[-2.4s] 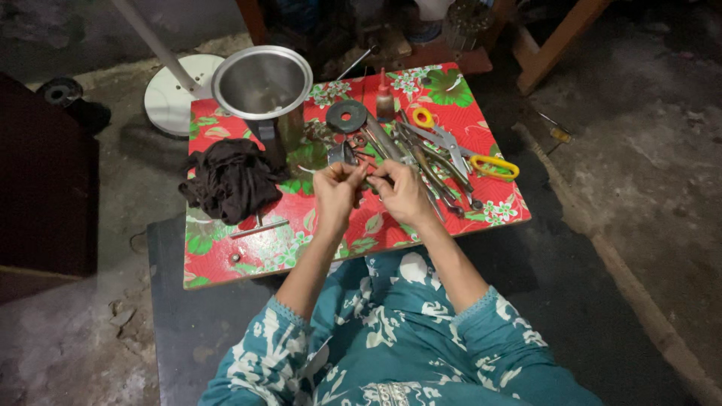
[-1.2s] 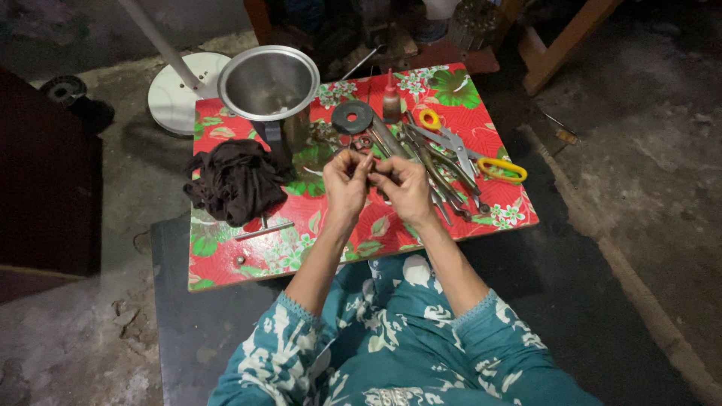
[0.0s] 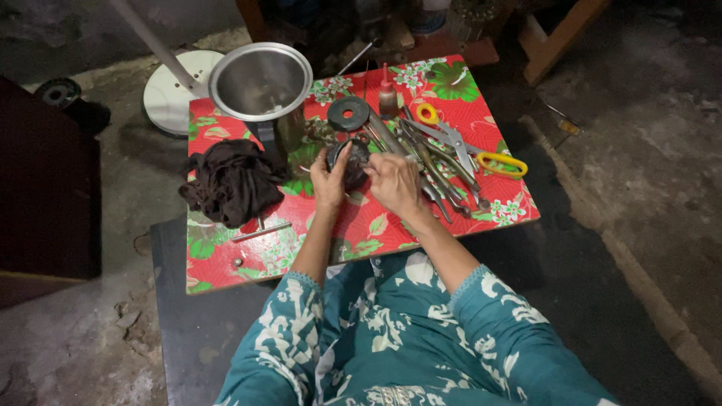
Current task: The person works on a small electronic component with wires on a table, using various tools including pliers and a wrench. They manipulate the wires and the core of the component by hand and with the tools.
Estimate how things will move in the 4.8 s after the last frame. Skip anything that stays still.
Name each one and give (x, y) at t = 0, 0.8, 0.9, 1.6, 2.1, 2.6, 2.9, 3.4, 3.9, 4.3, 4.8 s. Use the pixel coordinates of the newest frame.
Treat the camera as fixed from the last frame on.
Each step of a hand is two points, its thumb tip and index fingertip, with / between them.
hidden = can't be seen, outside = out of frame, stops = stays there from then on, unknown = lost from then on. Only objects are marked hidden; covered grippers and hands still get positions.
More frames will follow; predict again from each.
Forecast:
left hand: (347, 151)/(345, 146) (356, 153)/(353, 150) (357, 153)/(353, 150) (356, 153)/(352, 150) (358, 153)/(354, 152) (359, 155)/(357, 152) (361, 155)/(357, 155) (367, 160)/(358, 152) (363, 156)/(359, 155) (362, 155)/(358, 151) (355, 153)/(354, 156)

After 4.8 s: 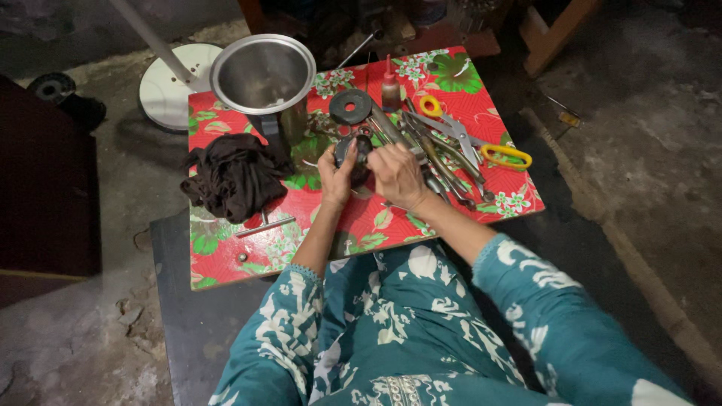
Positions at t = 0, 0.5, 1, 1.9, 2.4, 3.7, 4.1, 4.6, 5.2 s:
small thin metal shaft: (371, 156) (368, 159) (362, 156) (377, 162) (374, 169) (379, 174) (385, 167) (382, 179) (385, 177)
left hand: (355, 146)/(354, 149) (358, 146)/(351, 149) (348, 146)/(346, 148) (356, 148)/(339, 133) (370, 170)/(368, 166) (372, 170)/(372, 174) (378, 160)/(374, 173) (379, 171)/(377, 179) (381, 172)/(378, 182)
right hand: (372, 166)/(377, 167) (375, 159)/(377, 159) (366, 158)/(367, 166) (383, 164)/(386, 164) (375, 178)/(373, 170) (388, 178)/(393, 175) (391, 177)/(396, 173) (384, 185)/(387, 183) (389, 185)/(394, 183)

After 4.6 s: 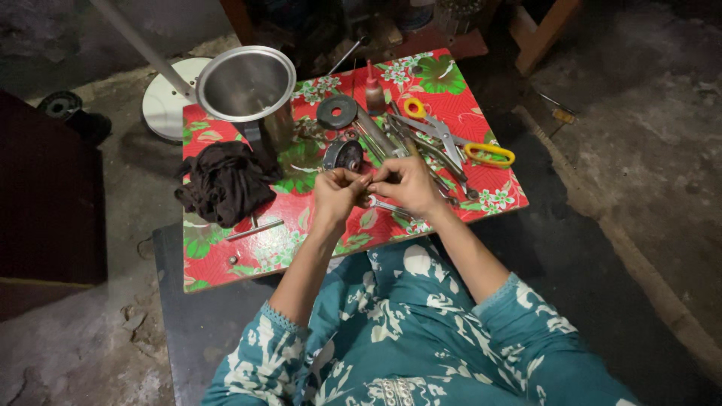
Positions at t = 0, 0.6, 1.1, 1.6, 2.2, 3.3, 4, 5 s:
small thin metal shaft: (370, 182) (373, 179) (369, 174) (371, 173) (371, 171) (369, 169) (375, 168) (357, 162)
left hand: (368, 174)/(366, 181) (369, 174)/(366, 185) (364, 173)/(363, 175) (365, 169)/(364, 180) (364, 168)/(367, 175) (365, 168)/(352, 176) (351, 163)/(319, 133) (341, 150)/(336, 138)
right hand: (372, 188)/(375, 185) (378, 187)/(382, 185) (372, 181)/(376, 179) (370, 182)/(376, 178) (377, 178)/(377, 175) (373, 176)/(377, 174) (376, 172)/(381, 170) (362, 165)/(363, 161)

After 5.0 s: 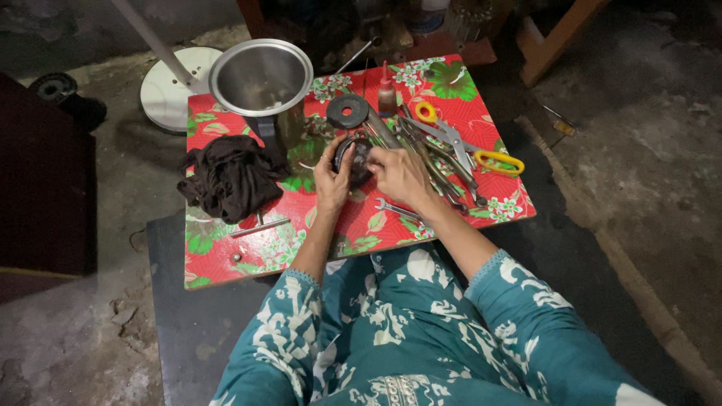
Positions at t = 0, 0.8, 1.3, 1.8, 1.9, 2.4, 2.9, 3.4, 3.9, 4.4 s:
left hand: (351, 149)/(346, 136) (357, 152)/(349, 137) (360, 155)/(350, 135) (358, 154)/(350, 138) (360, 154)/(352, 138) (359, 152)/(350, 136) (357, 152)/(349, 136) (356, 150)/(348, 135) (356, 151)/(345, 137) (329, 146)/(332, 162)
right hand: (372, 165)/(374, 161) (371, 167)/(379, 163) (372, 167)/(380, 167) (372, 169)/(377, 165) (370, 167)/(375, 166) (370, 174)/(374, 169) (369, 166)/(375, 170) (370, 178)/(371, 176) (367, 164)/(369, 172) (368, 172)/(375, 166)

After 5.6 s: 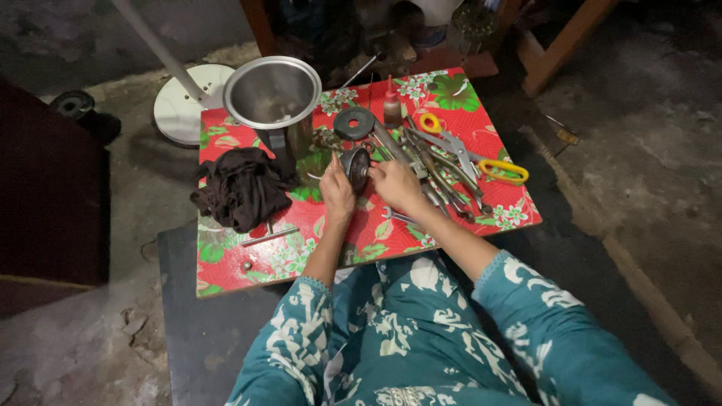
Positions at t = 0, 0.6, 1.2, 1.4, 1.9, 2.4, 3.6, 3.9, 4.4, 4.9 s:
left hand: (335, 159)/(344, 168) (337, 157)/(348, 169) (338, 159)/(346, 171) (338, 160)/(347, 168) (349, 157)/(344, 163) (348, 159)/(343, 148) stops
right hand: (368, 168)/(374, 173) (381, 183)/(373, 169) (373, 169)/(380, 171) (372, 166)/(378, 177) (376, 181)/(373, 165) (374, 181)/(375, 167) (375, 178)/(380, 161) (378, 181)/(377, 169) (377, 179)/(378, 174) (371, 168)/(376, 178)

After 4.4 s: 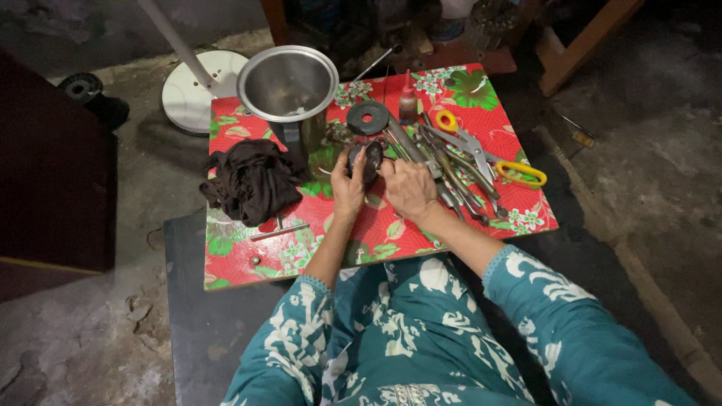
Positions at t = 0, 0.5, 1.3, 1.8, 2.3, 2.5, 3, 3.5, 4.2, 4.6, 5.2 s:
right hand: (388, 176)/(388, 170) (381, 164)/(386, 175) (385, 182)/(388, 171) (378, 164)/(388, 168) (377, 165)/(393, 164) (384, 181)/(387, 172) (382, 172)/(387, 173) (381, 161)/(386, 177) (389, 175)/(389, 163) (384, 162)/(383, 173) (388, 178)/(388, 167)

